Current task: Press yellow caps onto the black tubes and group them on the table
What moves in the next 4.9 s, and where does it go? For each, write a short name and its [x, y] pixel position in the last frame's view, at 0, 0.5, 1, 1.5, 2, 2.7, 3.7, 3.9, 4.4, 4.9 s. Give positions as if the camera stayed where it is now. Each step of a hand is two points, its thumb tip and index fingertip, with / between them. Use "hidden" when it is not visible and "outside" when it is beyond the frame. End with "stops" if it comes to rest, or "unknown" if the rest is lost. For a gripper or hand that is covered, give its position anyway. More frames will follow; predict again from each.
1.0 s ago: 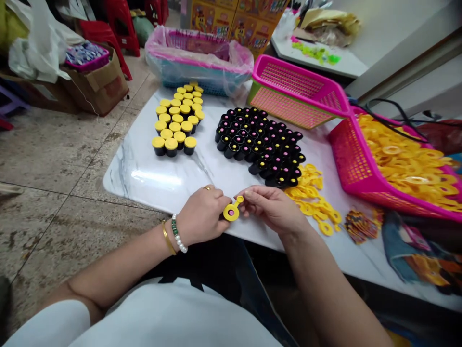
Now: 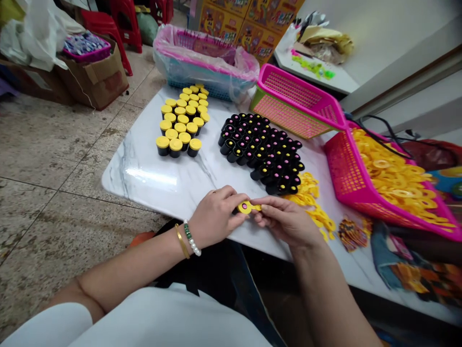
black tube: [242, 209] [237, 212] [214, 166] [210, 160] [208, 158] [205, 155] stops
yellow cap: [246, 206] [241, 207] [217, 159] [210, 154] [205, 146] stops
yellow cap: hidden hidden hidden hidden hidden hidden hidden [279, 228] [262, 223] [244, 210]
left hand: [247, 213]/[250, 202] [241, 213]/[239, 207] [223, 207]/[214, 171] [202, 164]/[209, 152] [202, 166]/[210, 145] [243, 192]/[243, 175] [239, 224]/[238, 205] [238, 222]/[237, 208] [243, 222]/[239, 208] [242, 221]/[237, 212]
right hand: [263, 207]/[256, 203] [241, 213]/[242, 202] [213, 169]/[218, 165] [208, 163]/[208, 161] [213, 166]/[215, 162] [264, 174]/[261, 174] [281, 219]/[289, 214] [269, 237]/[279, 223] [265, 247]/[264, 240] [245, 204]/[249, 212]

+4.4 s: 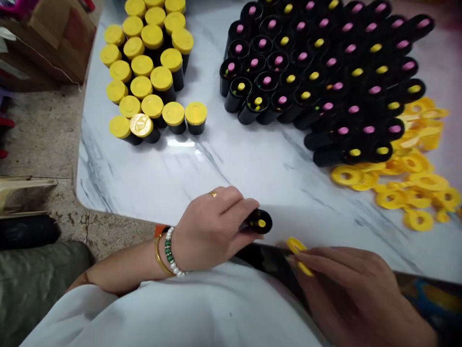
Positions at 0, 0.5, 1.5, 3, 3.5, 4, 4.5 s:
black tube: [258, 223] [247, 217] hidden [196, 170] stops
yellow cap: [298, 251] [261, 229] [259, 235] [194, 164] stops
black tube: hidden hidden hidden [281, 215] [255, 216] stops
yellow cap: hidden hidden hidden hidden hidden [284, 260] [303, 246]
yellow cap: hidden hidden hidden hidden hidden [270, 218] [297, 186]
left hand: [263, 232]/[256, 207] [261, 229]/[255, 211] [261, 233]/[261, 215] [251, 236]/[263, 204] [258, 226]/[264, 213] [257, 225]/[257, 214] [259, 226]/[255, 215]
right hand: [302, 261]/[301, 256] [264, 211]/[273, 215] [258, 220]/[273, 210] [292, 224]/[290, 230] [342, 201]/[330, 197] [269, 252]/[271, 240] [272, 247]/[317, 220]

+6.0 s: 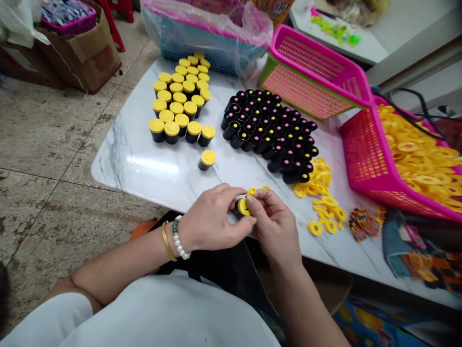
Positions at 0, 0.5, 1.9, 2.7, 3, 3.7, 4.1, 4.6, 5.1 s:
black tube: [238, 208] [238, 211] [183, 153] stops
yellow cap: [245, 206] [246, 208] [184, 144] stops
black tube: hidden hidden hidden [229, 184] [223, 187] [225, 193] [230, 196] hidden hidden
yellow cap: [266, 189] [266, 189] [266, 189] [266, 191] [266, 192] [236, 195] stops
left hand: [248, 216]/[249, 207] [250, 216]/[252, 203] [179, 159]/[170, 156] [242, 199]/[249, 181] [229, 198]/[236, 188] [229, 203]/[231, 193] [228, 203]/[230, 193] [238, 192]/[229, 198] [240, 205]/[235, 194]
right hand: [248, 197]/[252, 200] [248, 198]/[252, 197] [186, 147]/[189, 154] [261, 194]/[257, 195] [256, 224]/[269, 196] [242, 194]/[240, 184] [234, 196]/[235, 189] [236, 192]/[234, 192] [235, 188]/[238, 195]

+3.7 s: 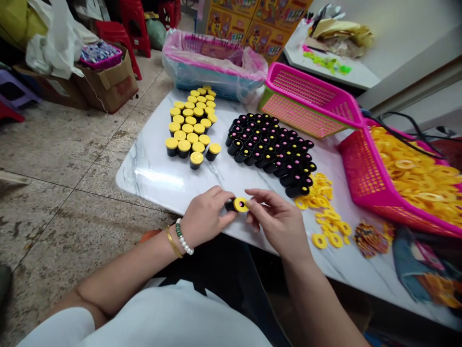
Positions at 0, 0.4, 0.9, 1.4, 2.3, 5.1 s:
black tube: [230, 204] [230, 206] hidden hidden [227, 208] [182, 174]
yellow cap: [241, 204] [240, 205] [240, 204] [239, 207] [233, 206] [183, 167]
left hand: [234, 211]/[236, 202] [233, 211]/[235, 202] [242, 200]/[234, 206] [245, 213]/[240, 203] [232, 211]/[232, 206] unknown
right hand: [246, 202]/[244, 194] [239, 204]/[240, 198] [240, 200]/[239, 201] [239, 196]/[242, 204] [235, 201]/[234, 200] unknown

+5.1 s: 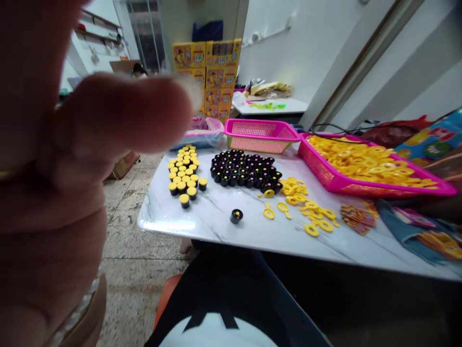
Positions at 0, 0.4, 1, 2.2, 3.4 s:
yellow cap: [269, 213] [269, 213] [258, 220] [231, 212] [232, 214]

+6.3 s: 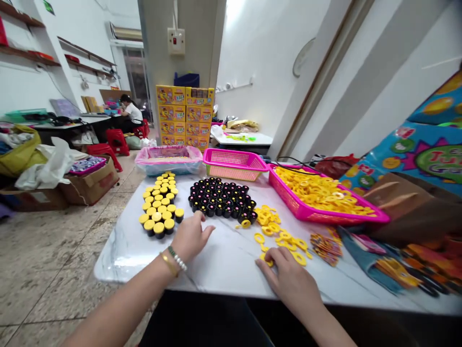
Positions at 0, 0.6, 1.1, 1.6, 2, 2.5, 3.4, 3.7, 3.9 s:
black tube: hidden hidden [196, 255] [194, 259] [192, 261] [193, 262] stops
yellow cap: [266, 259] [265, 264] [257, 264] [196, 254] [197, 254] [195, 253] [197, 259] stops
left hand: [210, 226]/[204, 222] [208, 219]/[204, 216] [198, 263]/[194, 240] [199, 264]/[197, 260] [198, 265]/[195, 267] [196, 256]/[202, 263] [202, 266]/[198, 259] stops
right hand: [259, 260]/[266, 264] [265, 266]/[263, 253] [255, 268]/[261, 269] [188, 243]/[199, 248] [189, 245]/[198, 250] [188, 249]/[197, 251] [188, 250]/[202, 252] stops

